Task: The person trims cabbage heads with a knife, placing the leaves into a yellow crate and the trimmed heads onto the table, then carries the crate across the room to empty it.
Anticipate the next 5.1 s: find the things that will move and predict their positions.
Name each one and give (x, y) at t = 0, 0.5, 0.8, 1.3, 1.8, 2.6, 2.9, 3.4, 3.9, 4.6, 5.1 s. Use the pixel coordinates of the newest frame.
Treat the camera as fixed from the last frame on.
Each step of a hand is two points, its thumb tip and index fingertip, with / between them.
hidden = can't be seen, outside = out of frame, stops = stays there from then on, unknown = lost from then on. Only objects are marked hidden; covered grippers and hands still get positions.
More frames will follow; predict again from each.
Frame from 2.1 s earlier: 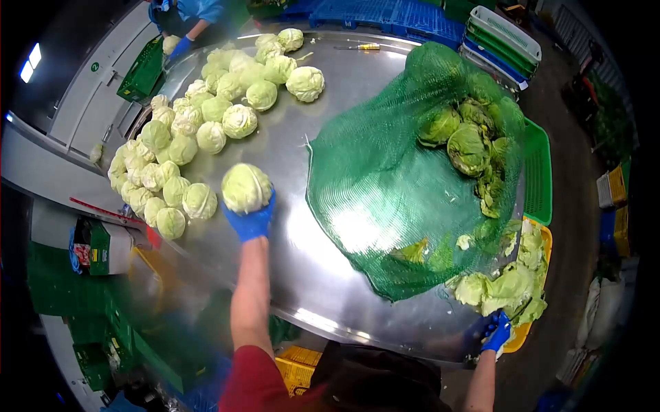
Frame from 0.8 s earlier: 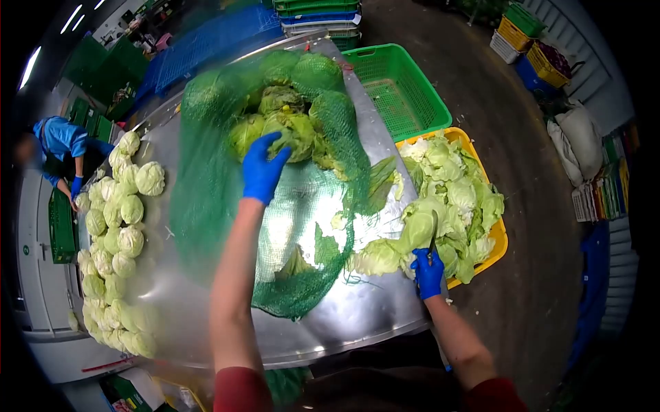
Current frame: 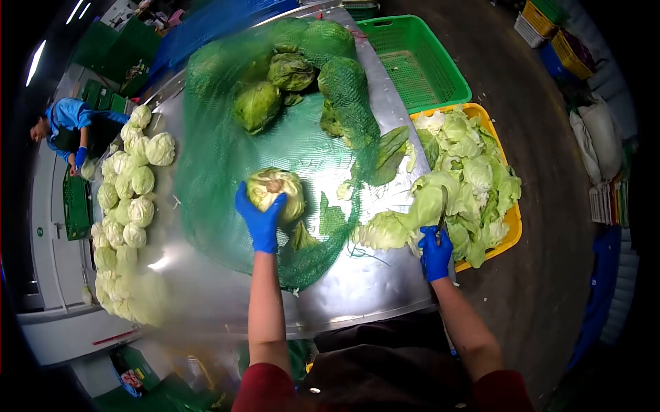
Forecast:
large cabbage head: (275, 196) (324, 232) (373, 268) (390, 255) (394, 255) (361, 277) (382, 263) (368, 268) (395, 271) (387, 265) (374, 288)
trimming knife: (440, 225) (438, 223) (435, 278) (429, 282) (419, 258) (452, 230) (431, 268) (430, 241) (426, 254) (404, 259) (440, 252)
bunch of loose cabbage leaves: (404, 220) (404, 220) (404, 220) (404, 220) (404, 220) (466, 198) hidden hidden hidden hidden hidden
cabbage stem with dark leaves: hidden hidden hidden hidden hidden (428, 191) (376, 217) stops
left hand: (280, 197)/(243, 185) (324, 256)/(308, 209) (389, 286)/(357, 251) (410, 266)/(381, 231) (414, 266)/(390, 231) (362, 296)/(340, 261) (394, 276)/(369, 244) (373, 286)/(353, 254) (414, 298)/(383, 265) (411, 292)/(379, 250) (381, 323)/(365, 274)
right hand: (426, 233)/(424, 232) (425, 231)/(425, 231) (429, 277)/(432, 265) (426, 285)/(427, 281) (420, 265)/(421, 263) (443, 238)/(443, 238) (422, 271)/(426, 247) (424, 247)/(427, 234) (415, 264)/(415, 252) (416, 273)/(406, 263) (427, 254)/(438, 225)

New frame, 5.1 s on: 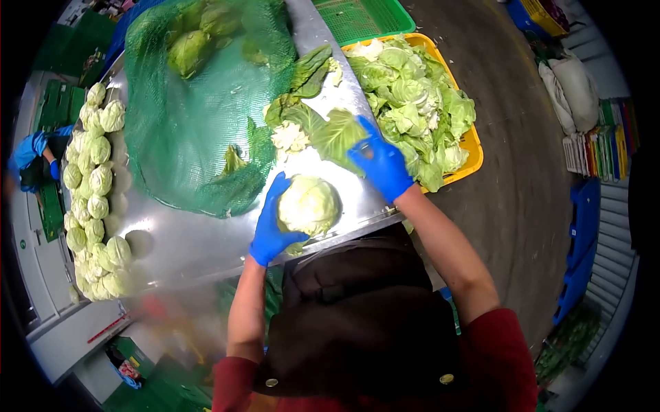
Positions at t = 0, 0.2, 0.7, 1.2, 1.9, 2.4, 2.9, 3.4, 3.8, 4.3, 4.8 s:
large cabbage head: (308, 206) (311, 190) (311, 174) (305, 209) (302, 217) (300, 198) (317, 166) (324, 168) (302, 198) (309, 202) (289, 208)
trimming knife: (366, 151) (333, 167) (322, 166) (365, 153) (339, 164) (340, 190) (344, 151) (357, 144) (366, 140) (306, 159) (398, 122)
large green cabbage leaf: (341, 139) (349, 111) (349, 111) (349, 111) (349, 111) (349, 111) hidden hidden hidden hidden hidden
left hand: (311, 237)/(286, 180) (298, 218)/(260, 184) (334, 189)/(286, 157) (317, 238)/(281, 200) (312, 224)/(270, 191) (266, 205)/(296, 193) (339, 185)/(291, 141) (344, 186)/(293, 152) (319, 222)/(271, 196) (324, 222)/(276, 186) (258, 210)/(267, 188)
right hand: (350, 154)/(360, 122) (318, 176)/(319, 154) (331, 180)/(334, 154) (354, 157)/(360, 148) (324, 163)/(323, 169) (322, 204)/(322, 162) (338, 161)/(350, 123) (348, 138)/(355, 140) (355, 146)/(367, 125) (297, 173)/(306, 170) (384, 125)/(381, 136)

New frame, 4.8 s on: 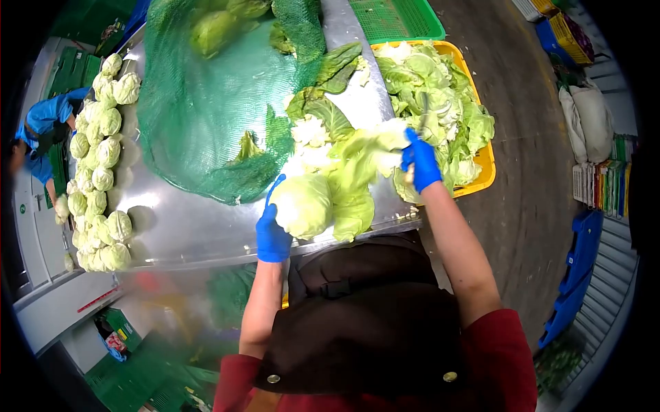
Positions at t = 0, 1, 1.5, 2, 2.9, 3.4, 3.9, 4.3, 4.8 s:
large cabbage head: (302, 205) (341, 157) (343, 161) (349, 179) (324, 197) (325, 203) (291, 187) (307, 219) (264, 195)
trimming knife: (421, 132) (354, 161) (347, 144) (371, 142) (333, 174) (364, 160) (415, 113) (341, 173) (395, 160)
left hand: (271, 204)/(281, 181) (367, 172)/(314, 133) (368, 166)/(321, 135) (368, 201)/(323, 157) (341, 214)/(297, 180) (339, 225)/(297, 170) (268, 201)/(273, 172) (298, 241)/(288, 177) (235, 208)/(249, 183)
right hand: (406, 133)/(401, 143) (365, 173)/(372, 136) (355, 147)/(359, 143) (366, 146)/(375, 143) (326, 188)/(335, 173) (350, 163)/(354, 171) (395, 128)/(412, 94) (338, 196)/(306, 168) (389, 177)/(382, 167)

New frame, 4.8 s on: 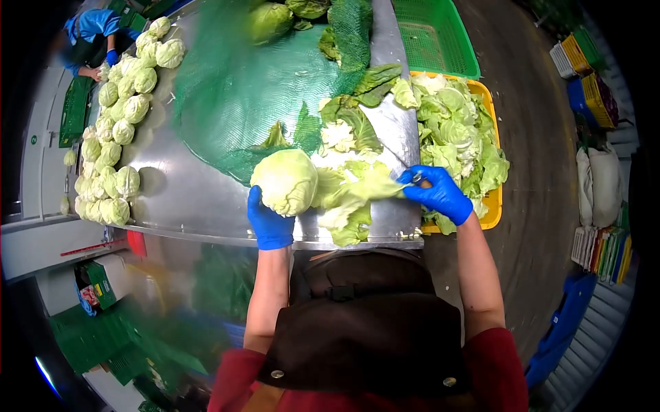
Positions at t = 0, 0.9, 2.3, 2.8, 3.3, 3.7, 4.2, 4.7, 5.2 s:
large cabbage head: (284, 182) (309, 182) (347, 190) (311, 214) (318, 205) (326, 191) (337, 198) (330, 219) (263, 217)
trimming knife: (414, 176) (350, 161) (398, 159) (345, 176) (382, 172) (412, 179) (414, 192) (358, 168) (447, 146)
cabbage stem with dark leaves: (345, 128) (345, 128) (345, 128) (345, 128) (345, 128) (345, 128) (345, 128) (345, 128) (399, 93)
left hand: (254, 186)/(272, 167) (258, 186)/(304, 173) (355, 215)/(327, 167) (350, 202)/(347, 182) (357, 195)/(349, 178) (300, 181)/(322, 166) (302, 191)/(324, 172) (284, 205)/(327, 186) (224, 209)/(260, 190)
right hand: (404, 191)/(400, 181) (333, 199)/(336, 144) (393, 160)/(399, 157) (350, 200)/(338, 180) (360, 194)/(370, 185) (394, 183)/(382, 190) (417, 167)/(396, 160) (353, 175)/(351, 177) (446, 133)/(442, 133)

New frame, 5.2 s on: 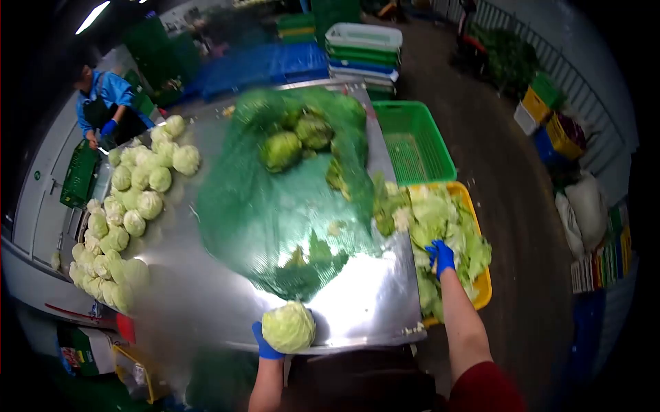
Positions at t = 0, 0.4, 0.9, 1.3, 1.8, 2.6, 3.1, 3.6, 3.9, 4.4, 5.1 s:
large cabbage head: (288, 328) (207, 295) (174, 262) (106, 210) hidden hidden hidden hidden hidden hidden hidden
small cabbage head: (280, 151) (280, 151) (280, 151) (280, 151) (280, 151) (280, 151) (280, 151) (283, 148) (282, 149) (285, 191) (358, 302)
trimming knife: (435, 250) (380, 274) (373, 279) (376, 276) (377, 275) (371, 277) (381, 278) (379, 279) (379, 281) (378, 279) (401, 304)
left hand: (252, 321)/(283, 305) (197, 294)/(205, 279) (161, 271)/(167, 257) (100, 237)/(107, 224) (164, 228)/(176, 220) (220, 235)/(220, 226) (285, 182)/(270, 177) (287, 139)/(273, 134) (287, 144)/(272, 138) (278, 192)/(275, 181) (363, 321)/(340, 281)
right hand: (434, 240)/(430, 240) (375, 267)/(369, 271) (369, 270)/(366, 274) (371, 269)/(367, 273) (371, 270)/(366, 274) (361, 275)/(358, 277) (373, 286)/(369, 286) (370, 284)/(369, 285) (370, 288)/(370, 290) (371, 285)/(370, 286) (394, 299)/(396, 292)

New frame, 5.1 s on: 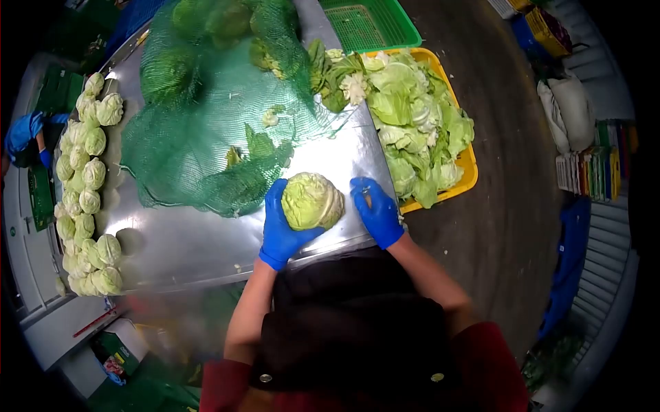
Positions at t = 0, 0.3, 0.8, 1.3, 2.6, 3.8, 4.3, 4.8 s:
small cabbage head: (311, 203) (313, 201) (315, 194) (313, 198) (327, 184) (324, 161) (322, 194) (325, 174)
trimming knife: (367, 198) (356, 211) (347, 202) (343, 199) (359, 127) (333, 153) (374, 138) (337, 162)
left hand: (322, 228)/(282, 182) (321, 227)/(287, 179) (320, 221)/(291, 173) (320, 226)/(289, 176) (343, 208)/(298, 167) (350, 178)/(313, 149) (332, 223)/(299, 172) (347, 193)/(299, 157)
right hand: (357, 193)/(359, 182) (352, 212)/(355, 208) (343, 207)/(349, 200) (342, 211)/(339, 191) (347, 137)/(351, 132) (345, 162)/(338, 147) (368, 150)/(376, 131) (331, 171)/(338, 145)

